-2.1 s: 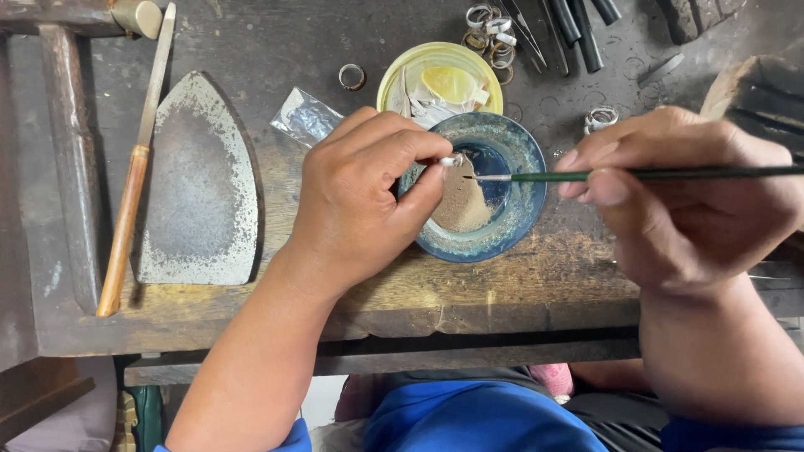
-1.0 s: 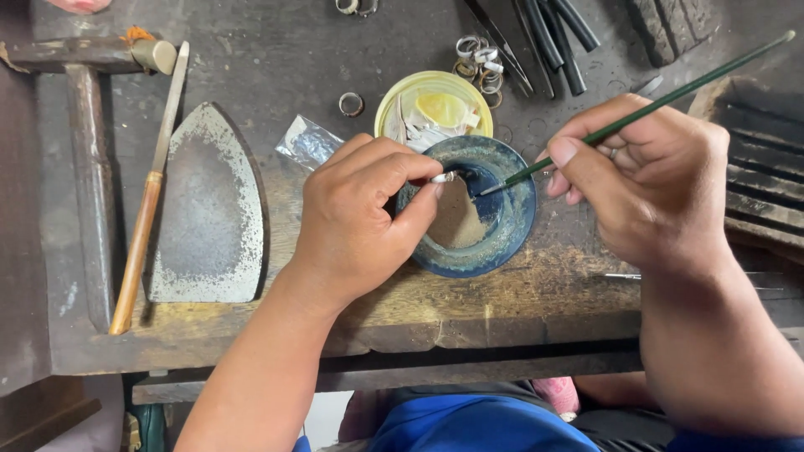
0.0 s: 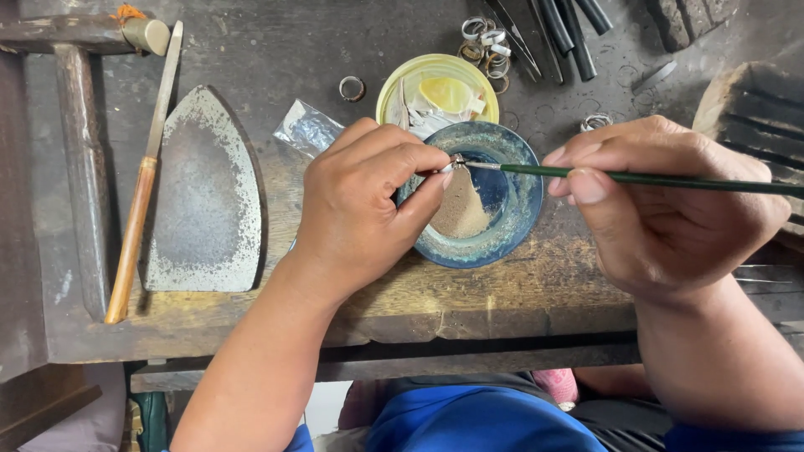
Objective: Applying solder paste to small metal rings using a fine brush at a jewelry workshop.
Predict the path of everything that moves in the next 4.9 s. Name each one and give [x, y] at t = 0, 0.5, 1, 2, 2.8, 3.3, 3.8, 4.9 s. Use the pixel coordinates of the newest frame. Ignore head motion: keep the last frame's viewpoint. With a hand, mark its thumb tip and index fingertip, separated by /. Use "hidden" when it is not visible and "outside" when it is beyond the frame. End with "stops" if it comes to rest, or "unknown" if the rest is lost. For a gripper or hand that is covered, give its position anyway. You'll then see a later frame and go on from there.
green-handled fine brush: [653, 180] [652, 182] [648, 189] [645, 194] [688, 159] [618, 114] [615, 116] [636, 177]
small silver ring: [454, 163] [453, 164] [455, 165] [456, 165] [445, 168] stops
left hand: [445, 166]/[443, 168] [445, 163]/[444, 166] [444, 164]/[445, 166] [443, 167]/[447, 168] [433, 158]/[446, 153] [429, 158]/[442, 149] [427, 159]/[443, 151] [434, 162]/[444, 153]
right hand: [577, 167]/[586, 160] [573, 167]/[585, 162] [575, 172]/[586, 164] [571, 173]/[581, 166] [702, 158]/[681, 151] [563, 132]/[557, 143] [558, 132]/[556, 147] [567, 176]/[574, 161]

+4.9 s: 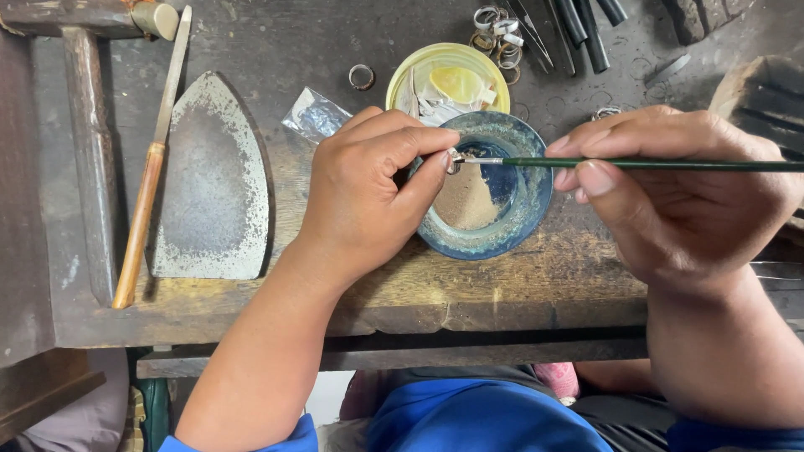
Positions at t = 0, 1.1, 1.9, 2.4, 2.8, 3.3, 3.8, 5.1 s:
green-handled fine brush: [653, 164] [632, 103] [653, 113] [653, 165] [650, 168] [647, 165] [645, 102] [646, 174]
right hand: [583, 163]/[590, 148] [567, 118]/[570, 130] [590, 124]/[585, 132] [589, 163]/[596, 152] [594, 164]/[603, 153] [589, 159]/[594, 153] [583, 115]/[582, 128] [589, 167]/[607, 155]

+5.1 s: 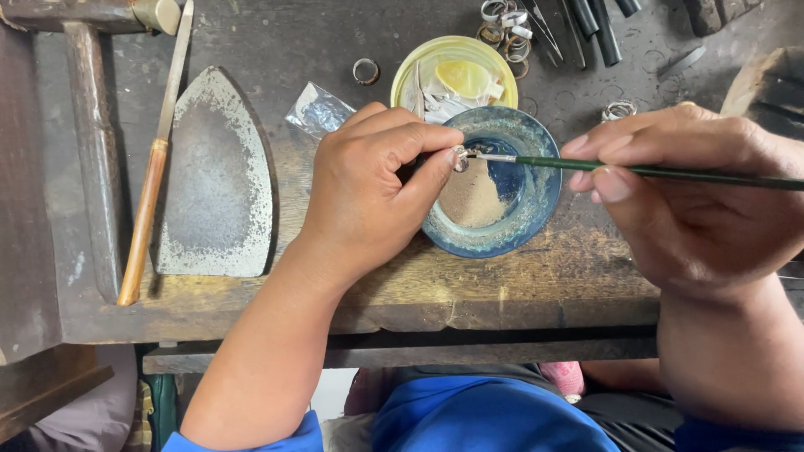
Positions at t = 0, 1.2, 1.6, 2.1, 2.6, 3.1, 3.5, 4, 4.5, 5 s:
green-handled fine brush: [660, 172] [636, 130] [669, 109] [630, 102] [639, 100] [682, 165] [667, 165] [666, 175] [664, 176] [688, 156]
left hand: [453, 148]/[461, 143] [444, 146]/[460, 137] [452, 151]/[459, 140] [455, 149]/[460, 144] [452, 148]/[461, 145] [452, 154]/[462, 141] [455, 155]/[463, 146] [450, 155]/[462, 153] [447, 158]/[460, 166] [452, 160]/[463, 155]
right hand: [600, 164]/[618, 152] [568, 156]/[577, 165] [596, 116]/[607, 131] [580, 109]/[584, 120] [585, 109]/[587, 122] [629, 172]/[622, 159] [612, 165]/[609, 156] [611, 176]/[625, 157] [611, 177]/[627, 160] [649, 161]/[644, 143]

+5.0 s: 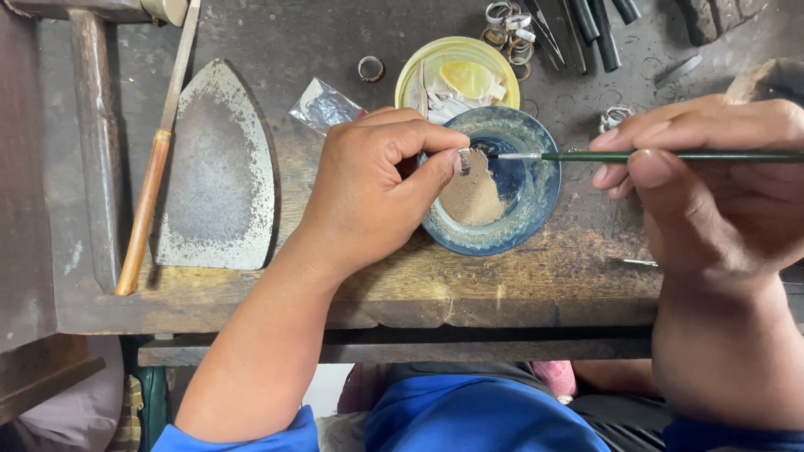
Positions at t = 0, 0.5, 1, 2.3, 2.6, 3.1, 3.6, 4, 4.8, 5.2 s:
green-handled fine brush: [685, 154] [687, 146] [691, 142] [688, 217] [716, 108] [641, 103] [632, 103] [642, 100] [662, 175] [662, 174]
small silver ring: [464, 162] [464, 160] [467, 162] [462, 164] [456, 158] [456, 146] [458, 146] [458, 150] [455, 161] [458, 162]
left hand: [455, 155]/[466, 150] [459, 155]/[467, 146] [451, 158]/[455, 167] [451, 165]/[464, 146] [445, 163]/[459, 143] [450, 148]/[456, 135] [452, 147]/[459, 135] [452, 149]/[458, 134] [451, 160]/[467, 137] [453, 160]/[469, 136]
right hand: [647, 159]/[643, 142] [647, 145]/[636, 140] [642, 136]/[628, 144] [589, 206]/[593, 210] [672, 103]/[650, 137] [581, 110]/[583, 122] [575, 114]/[577, 128] [587, 118]/[588, 127] [610, 174]/[610, 161] [608, 176]/[624, 154]

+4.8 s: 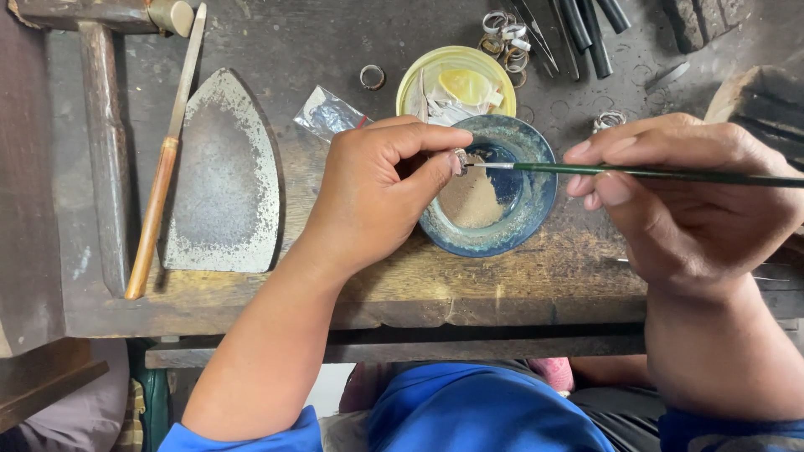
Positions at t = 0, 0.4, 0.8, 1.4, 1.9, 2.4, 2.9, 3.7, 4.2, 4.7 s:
green-handled fine brush: [656, 173] [655, 172] [659, 191] [645, 127] [632, 118] [650, 184] [638, 190] [656, 159] [623, 122] [648, 138]
left hand: [454, 160]/[470, 139] [456, 161]/[472, 138] [451, 158]/[468, 151] [445, 155]/[459, 150] [455, 162]/[453, 171] [453, 165]/[452, 180] [452, 168]/[450, 182] [455, 163]/[456, 171] [456, 159]/[466, 142] [459, 165]/[468, 153]
right hand: [607, 173]/[606, 161] [605, 175]/[619, 154] [609, 189]/[627, 170] [598, 131]/[586, 146] [579, 131]/[576, 137] [602, 179]/[614, 159] [587, 181]/[609, 166] [633, 161]/[627, 146] [575, 129]/[572, 135] [612, 141]/[605, 139]

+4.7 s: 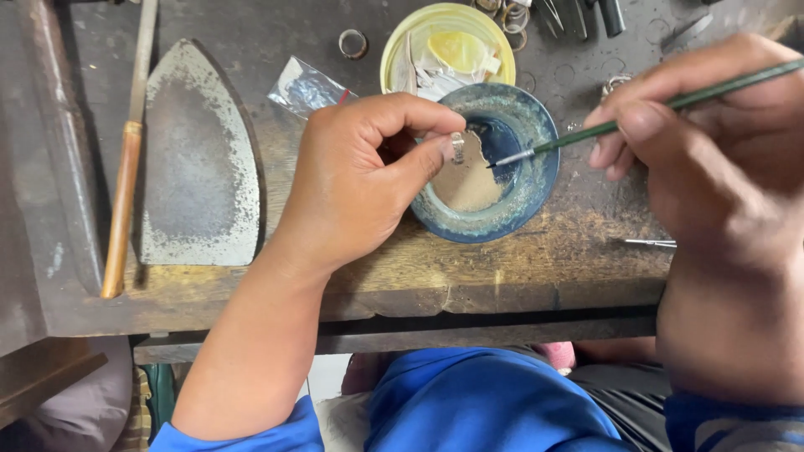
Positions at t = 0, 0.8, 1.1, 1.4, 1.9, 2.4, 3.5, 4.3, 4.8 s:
green-handled fine brush: [668, 105] [679, 151] [678, 153] [696, 147] [556, 158] [526, 163] [599, 120] [651, 96] outside
small silver ring: [456, 148] [458, 153] [458, 154] [457, 152] [463, 181] [474, 188] [485, 143] [464, 119] [462, 120]
left hand: [450, 143]/[459, 129] [453, 149]/[467, 137] [456, 150]/[469, 139] [452, 150]/[466, 142] [464, 171]/[476, 154] [457, 184]/[469, 181] [472, 155]/[473, 146] [445, 128]/[448, 127] [441, 126]/[448, 127]
right hand: [626, 111]/[617, 108] [640, 159]/[656, 129] [642, 163]/[663, 132] [681, 154]/[671, 127] [518, 175]/[505, 158] [496, 189]/[486, 175] [540, 134]/[537, 108] [569, 134]/[577, 139] [745, 224]/[699, 203]

